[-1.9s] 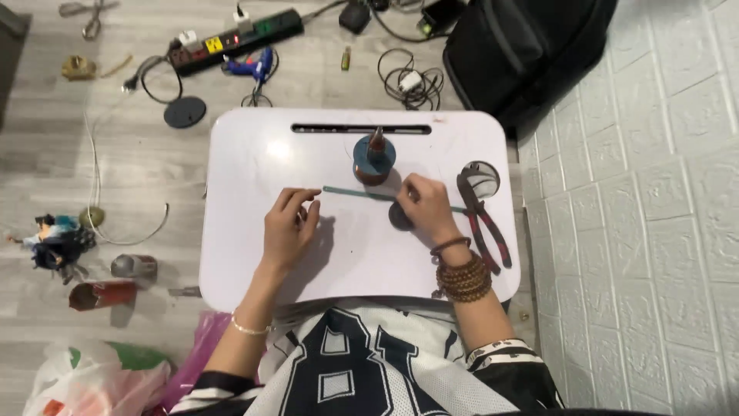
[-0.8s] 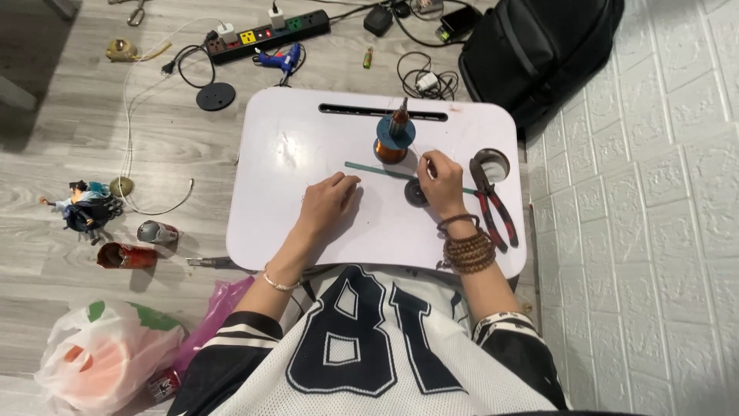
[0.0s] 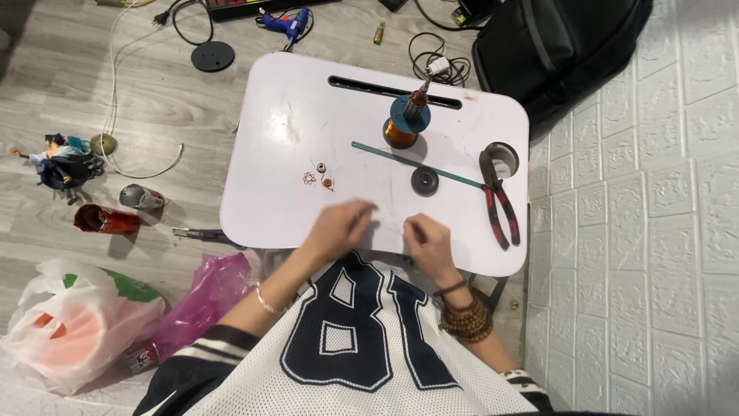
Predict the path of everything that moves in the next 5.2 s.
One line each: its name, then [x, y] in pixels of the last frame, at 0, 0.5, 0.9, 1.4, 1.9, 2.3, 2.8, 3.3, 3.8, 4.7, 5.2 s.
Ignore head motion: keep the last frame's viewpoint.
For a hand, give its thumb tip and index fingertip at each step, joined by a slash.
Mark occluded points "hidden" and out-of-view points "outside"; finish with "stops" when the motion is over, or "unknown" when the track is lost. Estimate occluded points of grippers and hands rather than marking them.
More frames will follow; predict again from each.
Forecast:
thin copper wire strands: [395, 210] [382, 189] [364, 190] [382, 210] [411, 216] [406, 224] [395, 221] [409, 221] [427, 220] [424, 228] [427, 228]
small silver metal ring: [321, 168] [321, 168] [321, 168] [321, 168] [321, 168] [321, 168] [365, 185] [423, 236] [422, 230] [436, 233] [439, 232]
left hand: [369, 217]/[377, 208] [386, 222]/[385, 219] [390, 216]/[393, 216] [371, 202]/[375, 202] [374, 213]/[377, 207] [330, 175]/[324, 160] [371, 194]/[374, 182] [422, 241]/[427, 235] [420, 235]/[425, 225] [410, 225]/[421, 219] [412, 232]/[424, 226]
right hand: [404, 222]/[403, 228] [390, 227]/[389, 229] [394, 224]/[391, 224] [413, 219]/[408, 225] [453, 222]/[445, 226] [450, 223]/[441, 227] [429, 221]/[425, 222] [427, 225]/[424, 230] [414, 236]/[425, 221] [433, 238]/[429, 226] [437, 236]/[432, 224]

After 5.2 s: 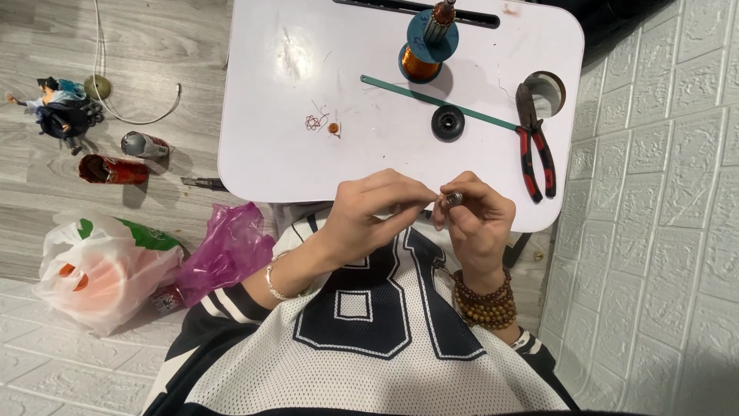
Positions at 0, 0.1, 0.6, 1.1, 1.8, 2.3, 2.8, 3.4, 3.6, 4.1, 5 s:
thin copper wire strands: [438, 196] [438, 197] [437, 196] [436, 182] [434, 159] [442, 149] [434, 145] [434, 144] [436, 149] [425, 147] [419, 148]
small silver metal ring: [453, 200] [453, 200] [447, 204] [432, 202] [440, 152] [427, 165] [458, 130] [462, 132] hidden hidden [390, 149]
left hand: [419, 203]/[433, 199] [419, 203]/[433, 199] [420, 201]/[432, 197] [418, 200]/[434, 187] [392, 162]/[411, 140] [426, 171]/[440, 161] [402, 175]/[416, 178] [397, 171]/[413, 166] [400, 171]/[414, 164] [385, 162]/[397, 162] [373, 153]/[375, 151]
right hand: [451, 205]/[445, 189] [451, 205]/[445, 189] [445, 208]/[441, 191] [432, 207]/[437, 192] [485, 149]/[481, 156] [473, 144]/[467, 155] [503, 120]/[492, 130] [485, 135]/[473, 143] [499, 132]/[487, 141] [509, 127]/[497, 137] [472, 161]/[464, 163]

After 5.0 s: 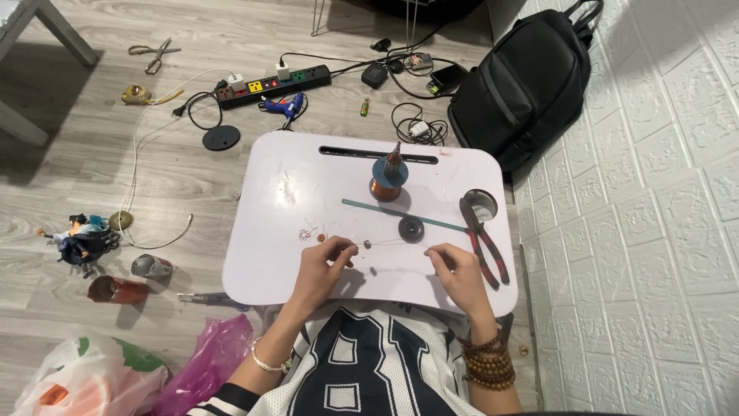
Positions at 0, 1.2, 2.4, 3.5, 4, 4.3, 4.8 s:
thin copper wire strands: [389, 243] [379, 248] [379, 255] stops
small silver metal ring: [367, 244] [391, 247] [390, 256] stops
left hand: [354, 248]/[356, 247] [355, 243]/[365, 241] [346, 238]/[360, 240] stops
right hand: [430, 250]/[425, 253] [415, 252]/[416, 256] [405, 264]/[406, 250] [400, 262]/[399, 261] [402, 262]/[401, 256] [404, 264]/[403, 259] [410, 271]/[409, 252]

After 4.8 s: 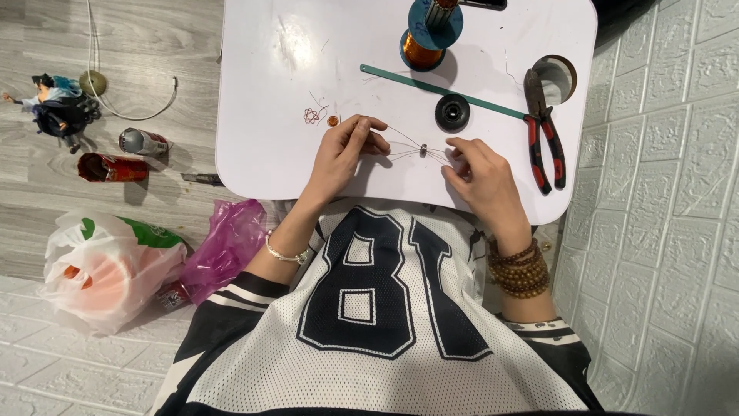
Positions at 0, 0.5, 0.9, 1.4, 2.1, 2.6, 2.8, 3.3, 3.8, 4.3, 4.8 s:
thin copper wire strands: [409, 148] [409, 150] [409, 149] [409, 150] [429, 155] [430, 155] [429, 155] [429, 156] [431, 160] [428, 151] [434, 162]
left hand: [364, 120]/[385, 127] [365, 123]/[386, 129] [366, 122]/[387, 129] [373, 127]/[391, 131] [417, 160]/[420, 143] [415, 157]/[419, 148] [415, 156]/[418, 147] [415, 157]/[418, 147] [410, 161]/[416, 151] [408, 155]/[415, 141] [421, 172]/[429, 156]
right hand: [445, 165]/[447, 141] [445, 164]/[447, 164] [444, 160]/[445, 162] [447, 151]/[442, 158] [444, 152]/[437, 161] [451, 147]/[445, 154] [448, 148]/[440, 152] [437, 161]/[442, 151] [446, 167]/[448, 171] [454, 165]/[452, 170] [447, 182]/[449, 159]

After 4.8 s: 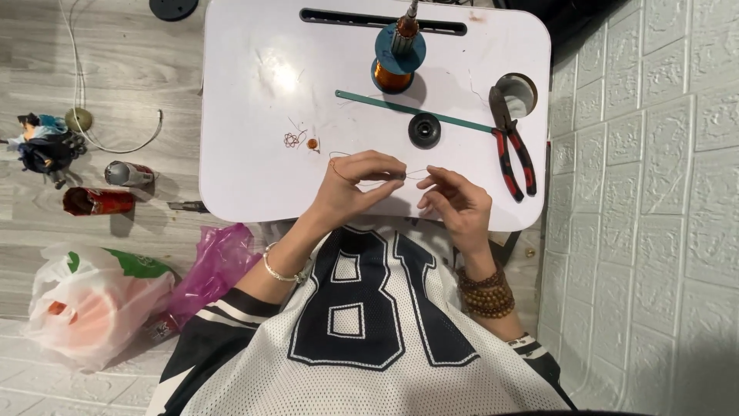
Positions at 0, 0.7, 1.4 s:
thin copper wire strands: [412, 174] [410, 169] [400, 160]
left hand: [401, 184]/[407, 168] [387, 191]/[392, 189] [353, 152]/[367, 161]
right hand: [426, 192]/[427, 171] [458, 167]/[452, 165] [464, 165]/[460, 157]

